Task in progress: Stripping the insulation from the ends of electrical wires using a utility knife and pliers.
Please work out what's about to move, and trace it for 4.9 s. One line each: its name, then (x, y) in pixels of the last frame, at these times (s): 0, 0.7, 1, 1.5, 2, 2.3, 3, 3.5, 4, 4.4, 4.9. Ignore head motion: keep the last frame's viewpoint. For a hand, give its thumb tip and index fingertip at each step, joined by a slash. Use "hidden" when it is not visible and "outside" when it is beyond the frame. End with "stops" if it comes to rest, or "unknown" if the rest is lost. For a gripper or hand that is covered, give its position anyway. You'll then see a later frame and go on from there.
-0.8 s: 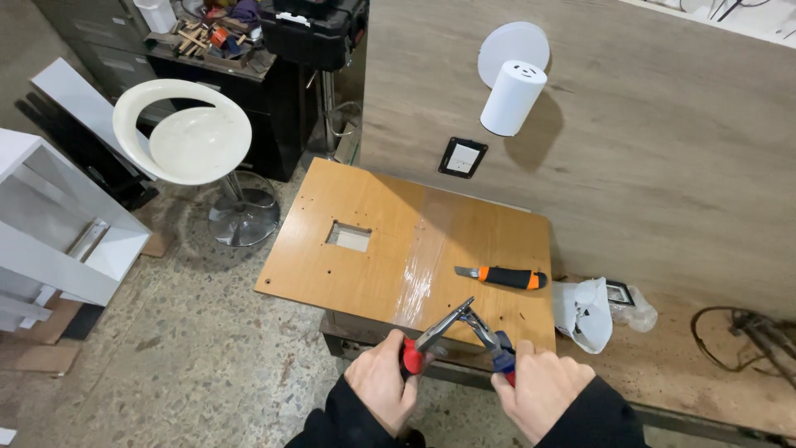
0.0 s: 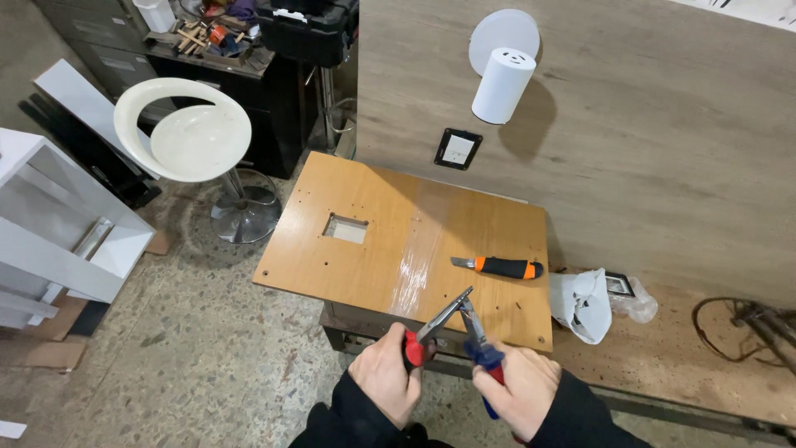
red-handled needle-nose pliers: (424, 335) (434, 339) (437, 336) (438, 336) (440, 330) (440, 332) (440, 331) (437, 326) (434, 324) (431, 318) (423, 314)
blue and red combination pliers: (483, 348) (472, 354) (472, 351) (470, 349) (472, 342) (472, 341) (466, 350) (459, 338) (459, 336) (456, 332) (447, 331)
short piece of electrical cable: (459, 307) (455, 313) (456, 312) (456, 311) (458, 306) (459, 307) (455, 301) (449, 295) (445, 294) (444, 287) (429, 283)
left hand: (422, 360)/(406, 347) (446, 356)/(444, 376) (448, 351)/(447, 368) (457, 352)/(454, 357) (457, 340)/(450, 350) (459, 346)/(452, 359) (462, 368)/(455, 356) (458, 356)/(460, 343) (455, 356)/(459, 336) (456, 351)/(454, 331) (438, 356)/(462, 332)
right hand: (477, 376)/(484, 359) (474, 364)/(458, 378) (481, 356)/(455, 387) (468, 357)/(456, 371) (470, 354)/(462, 353) (492, 353)/(469, 368) (489, 351)/(458, 397) (486, 336)/(454, 387) (439, 395)/(456, 351) (456, 379)/(467, 335) (474, 384)/(441, 345)

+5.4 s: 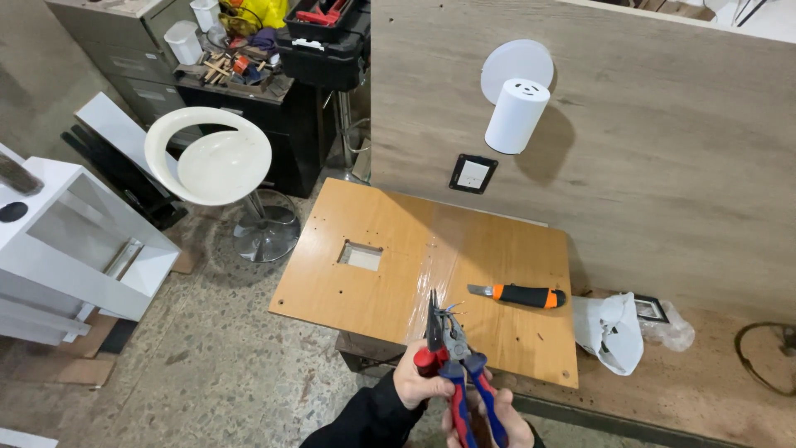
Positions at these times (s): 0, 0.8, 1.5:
red-handled needle-nose pliers: (434, 346) (429, 349) (406, 327)
blue and red combination pliers: (461, 361) (463, 370) (466, 295)
short piece of electrical cable: (443, 314) (437, 319) (414, 291)
left hand: (452, 393)/(473, 359) (452, 386)/(463, 353) (423, 354)/(442, 345)
right hand: (501, 392)/(455, 392) (474, 442)/(455, 383) (467, 332)/(485, 304)

